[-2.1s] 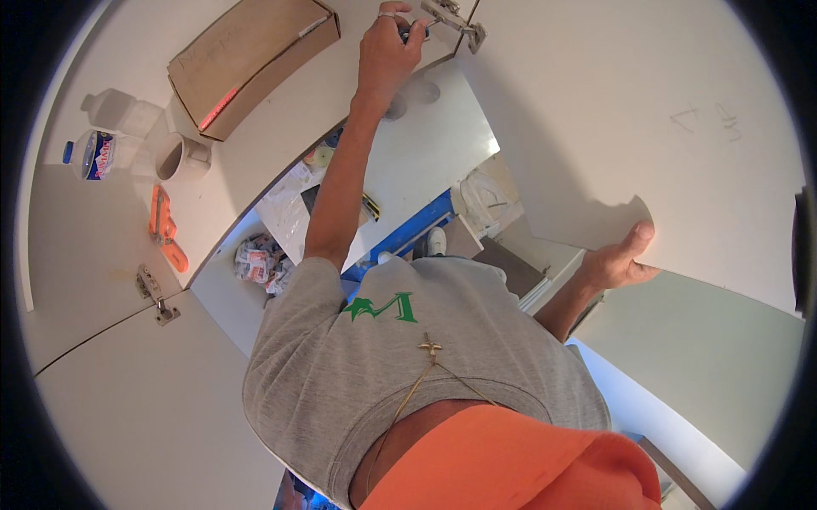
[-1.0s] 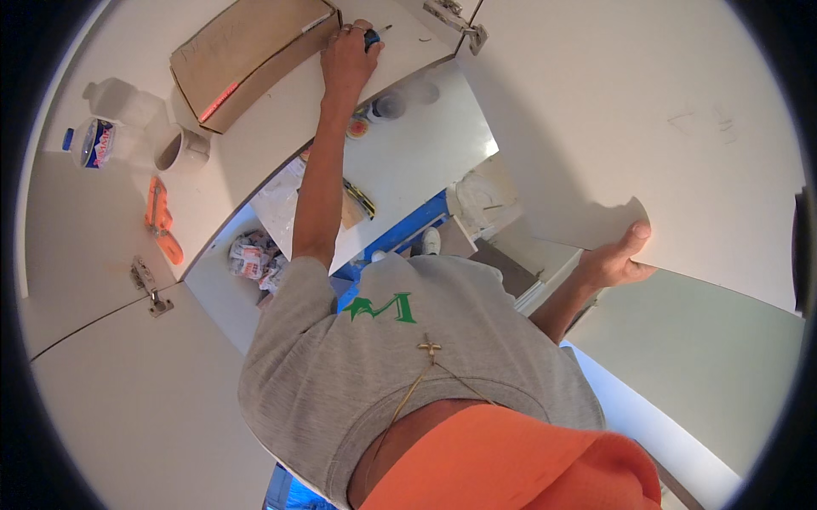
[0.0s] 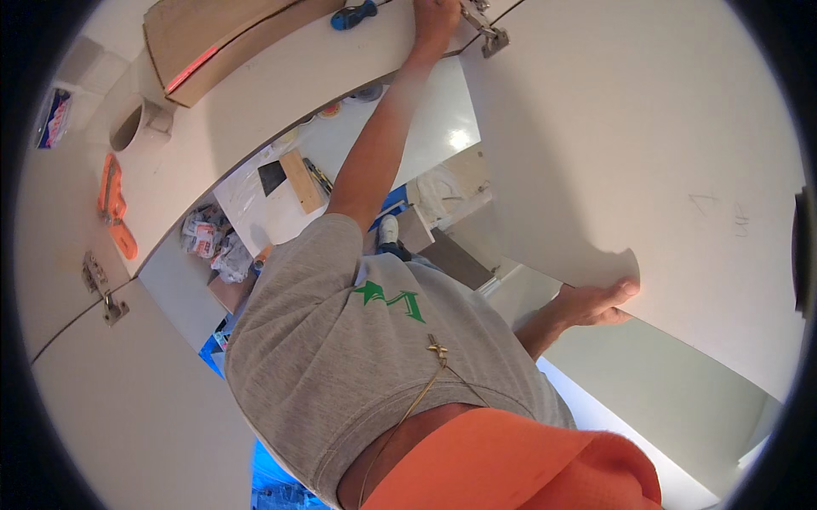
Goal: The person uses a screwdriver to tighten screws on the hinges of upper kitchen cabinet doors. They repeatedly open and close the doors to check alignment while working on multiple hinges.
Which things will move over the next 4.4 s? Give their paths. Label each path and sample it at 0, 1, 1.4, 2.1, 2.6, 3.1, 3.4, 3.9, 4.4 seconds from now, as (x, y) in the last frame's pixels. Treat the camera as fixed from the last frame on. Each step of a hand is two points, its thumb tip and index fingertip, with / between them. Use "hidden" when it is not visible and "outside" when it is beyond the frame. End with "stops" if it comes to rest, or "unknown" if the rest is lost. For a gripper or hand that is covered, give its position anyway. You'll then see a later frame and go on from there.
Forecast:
stubby blue and black screwdriver: (356, 15) (356, 15) (356, 15) (356, 15) outside (283, 80) (152, 256) (117, 149) (233, 275)
wood-grain cabinet door with white inside: (664, 159) (669, 144) (665, 151) (657, 171) (668, 184) (666, 90) hidden hidden hidden
left hand: outside outside outside outside outside (294, 57)/(292, 34) (189, 131)/(176, 87) (177, 53)/(148, 48) (217, 198)/(183, 157)
right hand: (631, 280)/(632, 267) (654, 254)/(645, 243) (646, 249)/(648, 239) (634, 262)/(640, 250) (605, 268)/(631, 256) (379, 248)/(524, 205) (270, 214)/(388, 132) (221, 113)/(239, 15) (244, 217)/(214, 170)

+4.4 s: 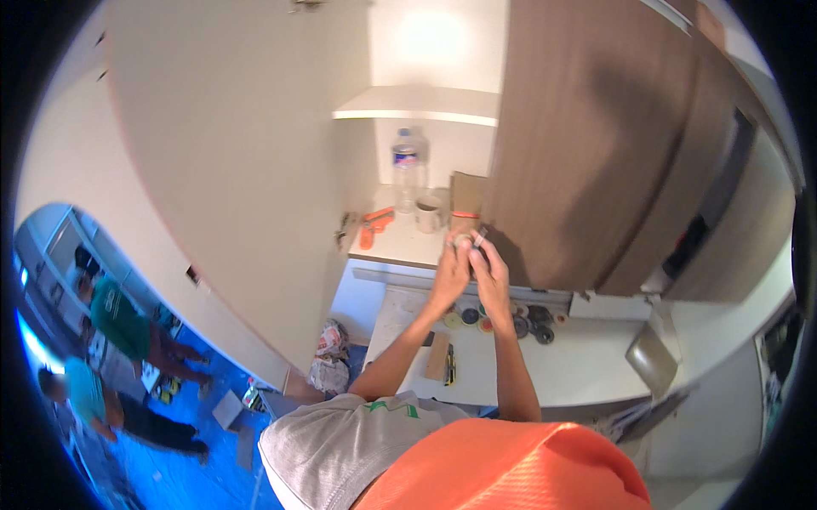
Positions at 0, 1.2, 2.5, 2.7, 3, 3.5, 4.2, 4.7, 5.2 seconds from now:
stubby blue and black screwdriver: (472, 244) (537, 295) (534, 303) (533, 307) (546, 309) (494, 308) (495, 318) (465, 297) (466, 300)
wood-grain cabinet door with white inside: (230, 166) (396, 123) (411, 137) (415, 150) stops
left hand: (467, 243)/(463, 227) (457, 220)/(437, 211) (491, 191)/(480, 166) (509, 207)/(500, 180) (507, 182)/(500, 150) (502, 90)/(496, 49) unknown
right hand: (474, 251)/(472, 236) (541, 277)/(528, 271) (537, 278)/(525, 273) (539, 279)/(527, 276) (539, 290)/(538, 291) (498, 288)/(502, 284) (503, 299)/(500, 293) (468, 285)/(475, 277) (474, 284)/(486, 278)

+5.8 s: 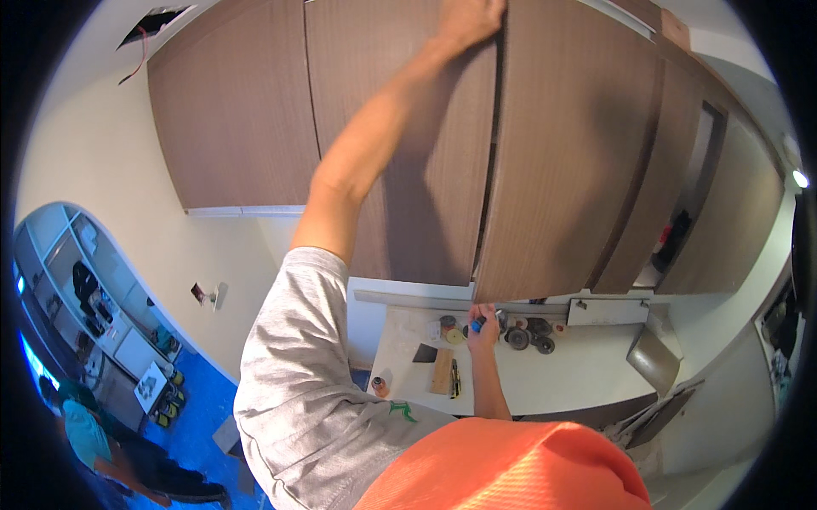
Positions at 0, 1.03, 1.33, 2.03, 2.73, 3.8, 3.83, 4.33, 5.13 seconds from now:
stubby blue and black screwdriver: (479, 324) (597, 337) (618, 311) (684, 343) (698, 345) (702, 352) (703, 351) (698, 349) (705, 345)
wood-grain cabinet door with white inside: (568, 147) (612, 277) (640, 287) (690, 309) (698, 317) (699, 336) (699, 334) (695, 336) (697, 328)
right hand: (483, 308)/(489, 301) (560, 326)/(601, 320) (602, 281)/(636, 288) (679, 317)/(692, 327) (696, 320)/(703, 332) (705, 326)/(701, 354) (704, 325)/(701, 353) (700, 325)/(699, 344) (705, 322)/(703, 345)

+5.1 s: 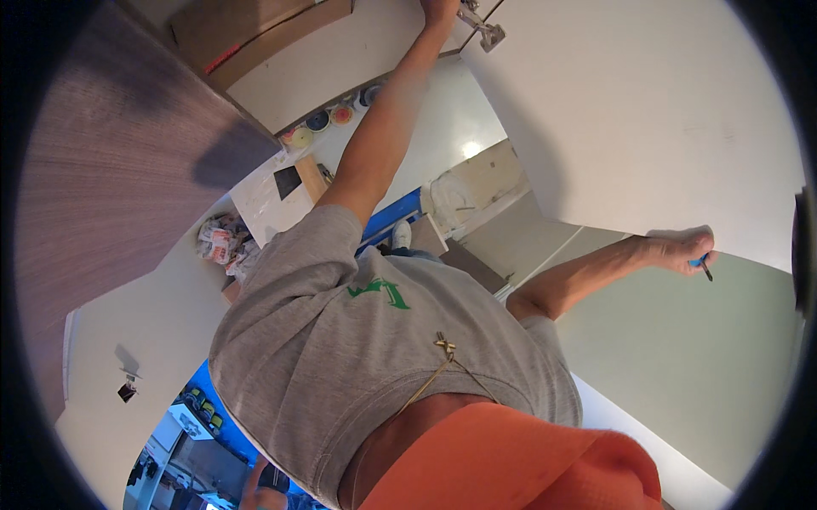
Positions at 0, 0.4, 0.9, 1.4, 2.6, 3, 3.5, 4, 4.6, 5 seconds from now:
stubby blue and black screwdriver: (700, 261) (702, 267) (708, 265) (689, 284) (684, 283) (684, 290) (680, 283) (674, 284) (674, 260) (668, 247)
wood-grain cabinet door with white inside: (651, 121) (643, 127) (655, 127) (653, 144) (651, 134) (650, 139) (646, 142) (666, 135) (749, 100) (754, 80)
left hand: outside outside outside outside outside outside outside (439, 22)/(438, 15) unknown
right hand: (708, 235)/(695, 245) (705, 242)/(691, 256) (710, 244)/(695, 255) (701, 249)/(697, 255) (699, 244)/(688, 260) (698, 252)/(690, 262) (697, 242)/(684, 259) (691, 238)/(678, 260) (686, 224)/(676, 239) (676, 216)/(671, 225)

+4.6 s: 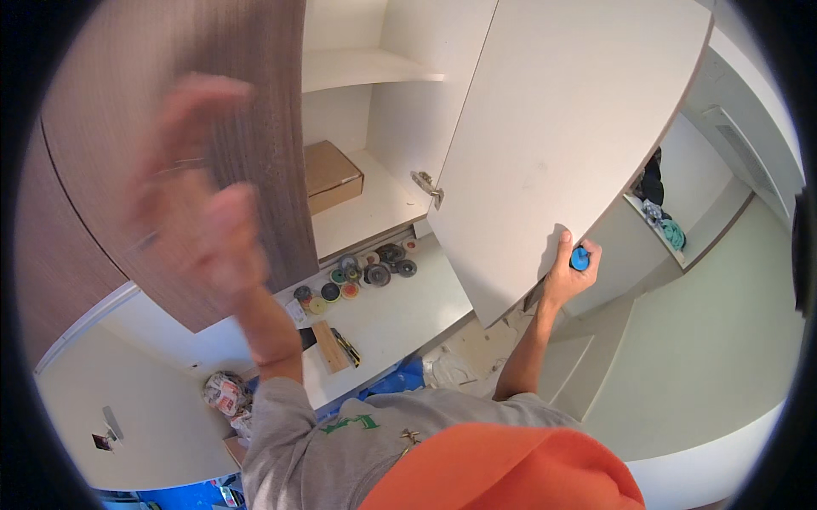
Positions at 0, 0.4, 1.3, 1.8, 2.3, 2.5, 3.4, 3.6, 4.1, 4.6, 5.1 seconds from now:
stubby blue and black screwdriver: (580, 259) (577, 258) (573, 301) (505, 289) outside outside outside outside outside outside (226, 205)
wood-grain cabinet door with white inside: (562, 134) (561, 119) (573, 123) (579, 108) (570, 130) (571, 132) (574, 135) (574, 133) (576, 131) (570, 129) (417, 61)
right hand: (567, 230)/(574, 247) (564, 234)/(570, 245) (560, 278)/(579, 273) (531, 321)/(513, 233) (551, 215)/(581, 202) (554, 216)/(580, 201) (557, 218)/(584, 205) (557, 219)/(585, 206) (559, 219)/(587, 207) (547, 227)/(574, 204) (336, 200)/(359, 151)

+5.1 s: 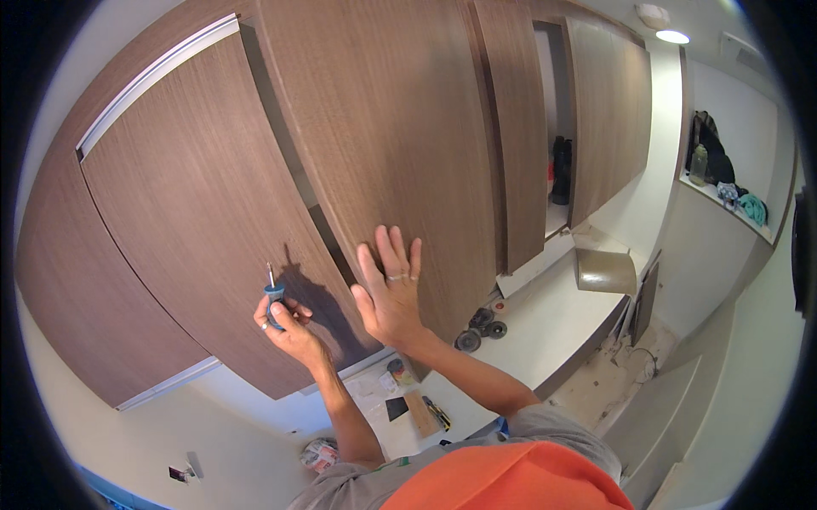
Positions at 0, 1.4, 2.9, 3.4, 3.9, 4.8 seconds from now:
stubby blue and black screwdriver: (274, 301) (363, 400) (456, 262) stops
wood-grain cabinet door with white inside: (396, 147) (441, 272) (576, 220) stops
left hand: (275, 302)/(274, 294) (363, 396)/(364, 394) (460, 264)/(454, 257) (464, 266)/(457, 255) (459, 261)/(453, 264) (461, 261)/(457, 250)
right hand: (357, 289)/(361, 247) (434, 311)/(430, 312) (592, 313)/(603, 303) stops

